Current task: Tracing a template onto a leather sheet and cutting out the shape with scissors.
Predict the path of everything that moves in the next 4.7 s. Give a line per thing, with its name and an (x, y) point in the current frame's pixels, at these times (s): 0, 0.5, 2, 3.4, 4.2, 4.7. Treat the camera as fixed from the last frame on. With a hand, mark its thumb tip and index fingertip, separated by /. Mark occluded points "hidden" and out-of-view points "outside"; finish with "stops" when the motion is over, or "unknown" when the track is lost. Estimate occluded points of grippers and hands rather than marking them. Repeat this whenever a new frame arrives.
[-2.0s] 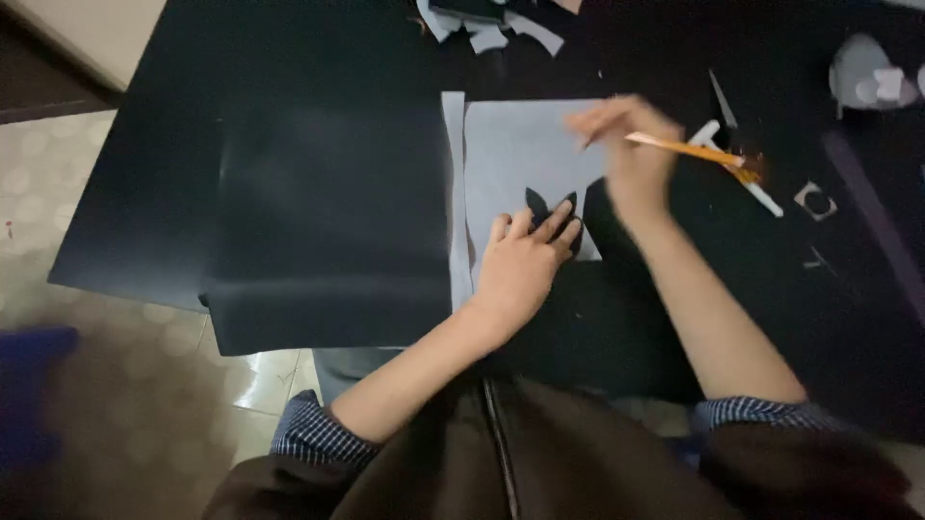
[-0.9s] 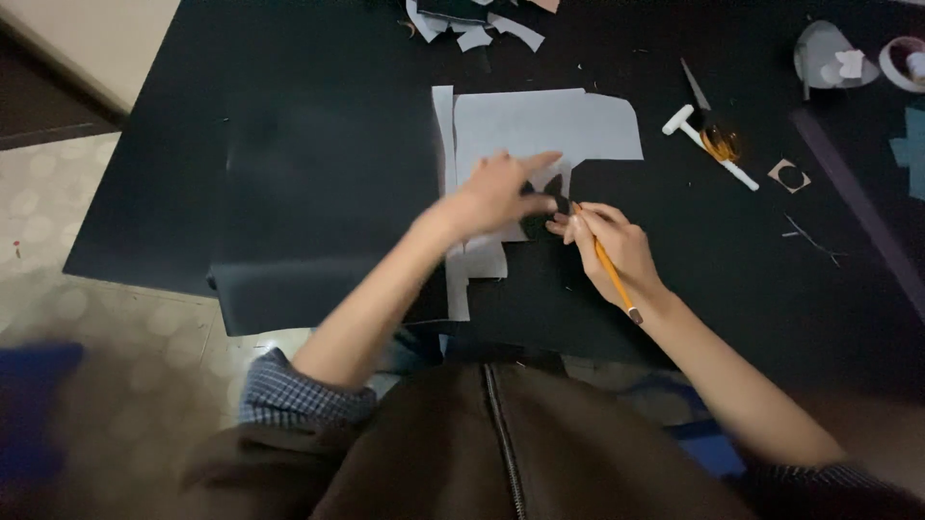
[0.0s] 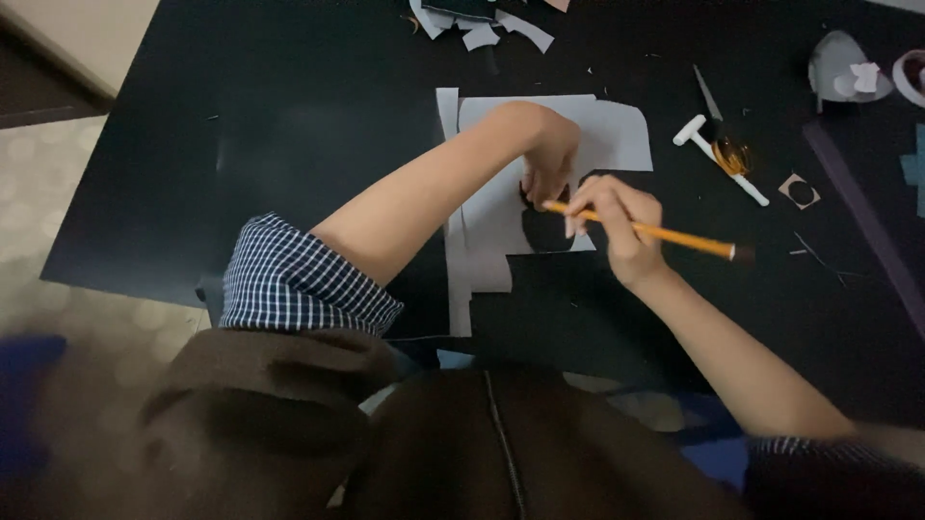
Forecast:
orange pencil: (647, 230) (594, 195) (585, 194) (578, 189) (548, 196) (558, 176)
left hand: (536, 208)/(553, 199) (537, 196)/(550, 194) (537, 188)/(552, 189) (546, 180)/(554, 180) (536, 185)/(552, 185) (537, 186)/(554, 182)
right hand: (599, 190)/(570, 211) (540, 169)/(555, 213) (524, 178)/(545, 220) (520, 177)/(534, 211) (501, 189)/(515, 217) (507, 186)/(515, 216)

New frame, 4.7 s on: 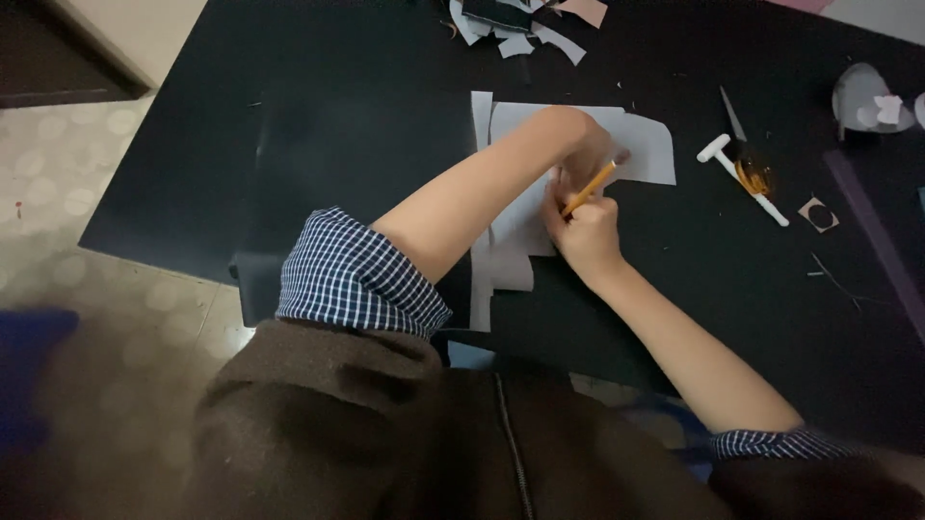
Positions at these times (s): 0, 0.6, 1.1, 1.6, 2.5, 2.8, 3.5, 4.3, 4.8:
orange pencil: (594, 183) (648, 198) (614, 202) (616, 191) (616, 204) (616, 197) (612, 184) (803, 152) (808, 156)
left hand: (569, 192)/(584, 189) (568, 195)/(572, 193) (572, 189)/(580, 187) (570, 197)/(580, 192) (563, 202)/(578, 200) (564, 209)/(581, 195) (569, 195)/(577, 191) (569, 205)/(567, 201) (551, 247)/(563, 240)
right hand: (543, 190)/(549, 220) (563, 189)/(569, 213) (550, 187)/(556, 214) (557, 186)/(569, 228) (557, 189)/(575, 230) (552, 191)/(569, 231) (552, 203)/(565, 230) (781, 132)/(733, 162) (782, 129)/(743, 157)

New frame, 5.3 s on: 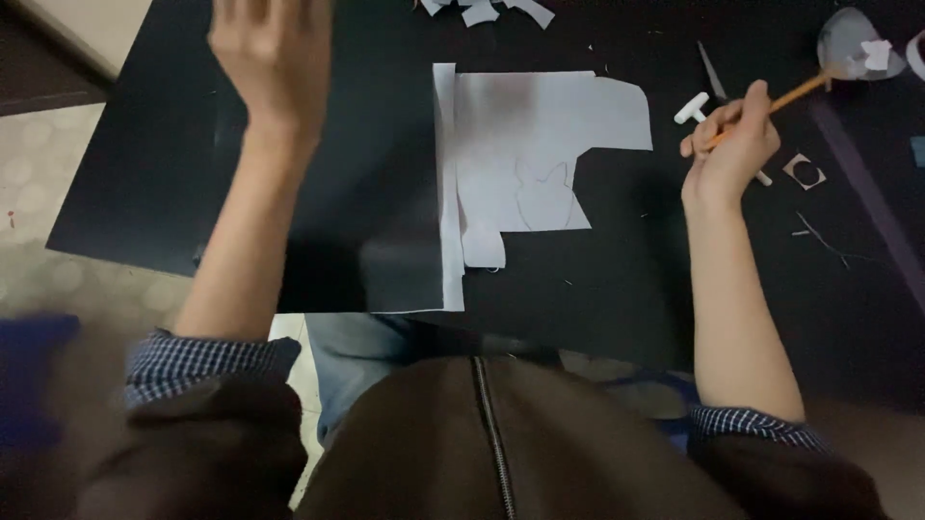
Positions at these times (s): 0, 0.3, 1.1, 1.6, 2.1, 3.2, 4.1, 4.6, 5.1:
orange pencil: (773, 105) (765, 60) (678, 107) (673, 121) (667, 125) stops
orange-handled scissors: (720, 94) (720, 94) (720, 94) (720, 94) (720, 94) (720, 94) (738, 169) (569, 194) (580, 188)
right hand: (758, 87)/(727, 120) (754, 72)/(705, 92) (676, 121)/(684, 122) (671, 133)/(679, 130) (497, 82)/(493, 78) (791, 151)/(786, 152) (697, 193)/(701, 207) (578, 221)/(588, 209) (579, 228)/(582, 222)

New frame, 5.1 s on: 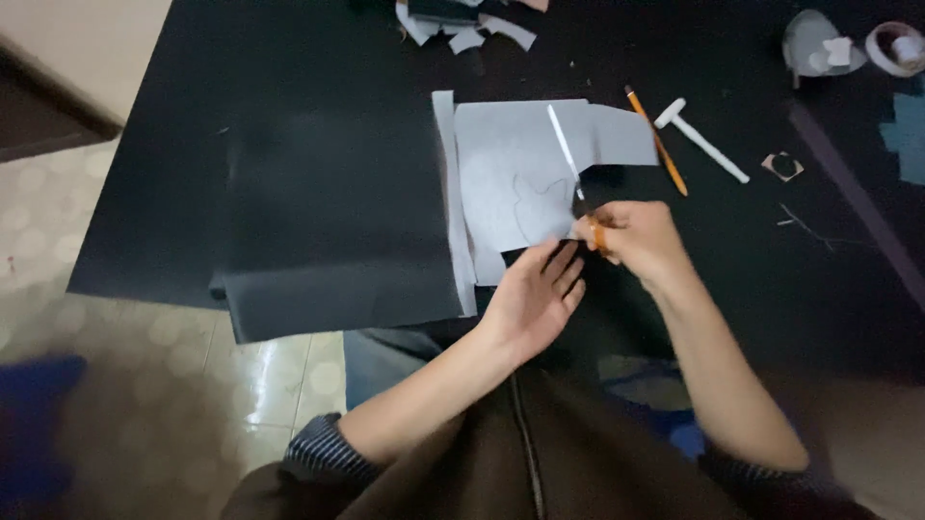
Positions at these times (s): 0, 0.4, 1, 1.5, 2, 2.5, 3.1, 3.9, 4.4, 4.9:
orange-handled scissors: (580, 195) (718, 198) (642, 180) (622, 178) (621, 175) (629, 178) (598, 178) (580, 175) (613, 191) (717, 332)
left hand: (559, 242)/(560, 240) (558, 232)/(561, 224) (563, 228)/(580, 225) (565, 225)/(578, 225) (564, 224)/(566, 247) (564, 226)/(568, 242) (563, 227)/(577, 226) (566, 230)/(582, 229) (564, 223)/(577, 223) (611, 283)/(612, 255)
right hand: (581, 232)/(583, 226) (728, 224)/(721, 238) (659, 180)/(671, 207) (648, 182)/(666, 204) (646, 180)/(672, 202) (648, 185)/(678, 200) (613, 183)/(642, 195) (589, 187)/(626, 194) (628, 206)/(647, 222) (724, 350)/(705, 382)

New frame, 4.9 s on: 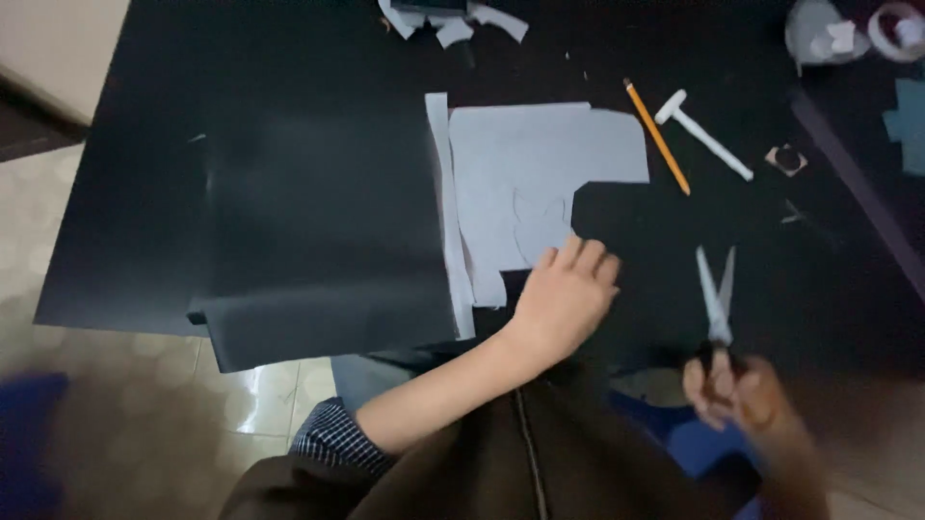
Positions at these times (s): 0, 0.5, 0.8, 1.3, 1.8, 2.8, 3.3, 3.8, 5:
orange-handled scissors: (718, 332) (605, 360) (535, 297) (528, 279) (526, 280) (534, 258) (533, 259) (532, 252) (616, 324)
black leather sheet with gray backing: (423, 221) (416, 225) (417, 220) (417, 223) (421, 222) (422, 222) (418, 220) (422, 220) (401, 238)
left hand: (612, 291)/(612, 262) (570, 226)/(577, 228) (586, 229)/(599, 245) (600, 238)/(602, 258) (607, 239)/(608, 262) (611, 246)/(610, 263) (608, 235)/(609, 254) (616, 252)/(616, 268) (515, 147)/(527, 143)
right hand: (727, 352)/(708, 383) (601, 384)/(612, 422) (539, 374)/(556, 398) (542, 338)/(532, 354) (534, 337)/(527, 356) (574, 322)/(572, 339) (577, 325)/(577, 344) (568, 312)/(571, 332) (621, 361)/(617, 381)

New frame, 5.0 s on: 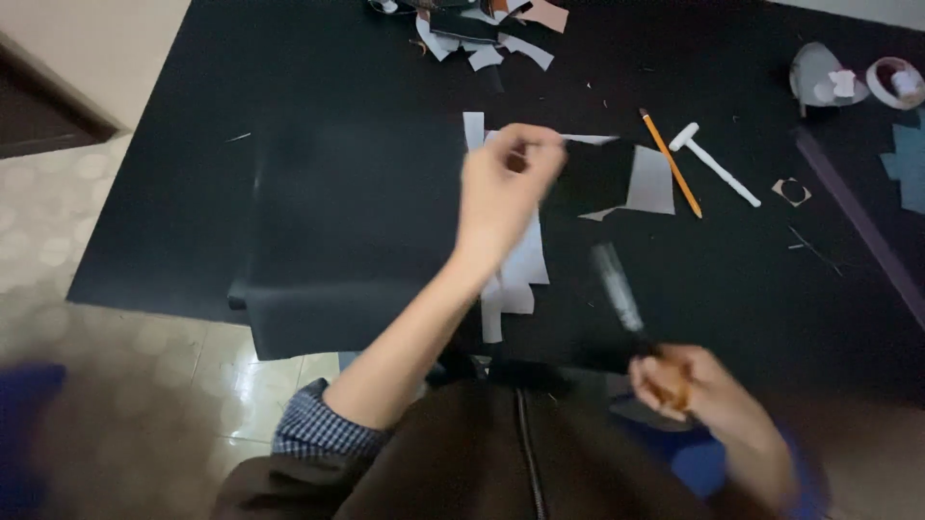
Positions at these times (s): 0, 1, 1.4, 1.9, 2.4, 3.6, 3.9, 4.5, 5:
orange-handled scissors: (636, 329) (798, 237) (742, 167) (695, 65) (606, 131) (574, 159) (573, 161) (574, 160) (584, 155)
black leather sheet with gray backing: (445, 228) (436, 221) (386, 205) (385, 193) stops
gray leather piece with rabbit outline: (590, 176) (732, 228) (667, 185) (562, 82) (514, 61) (519, 74) (520, 76) (523, 66) (541, 66)
left hand: (559, 150)/(568, 148) (440, 258)/(420, 199) (395, 207)/(379, 172) (567, 100)/(556, 94) (528, 92)/(513, 95) (541, 93)/(523, 101) (543, 97)/(524, 100) (552, 77)/(529, 77) (570, 83)/(543, 96)
right hand: (640, 364)/(635, 385) (729, 251)/(739, 238) (675, 203)/(686, 195) (631, 96)/(637, 104) (594, 145)/(579, 183) (559, 185)/(571, 210) (555, 187)/(565, 215) (557, 185)/(568, 217) (566, 184)/(565, 203)

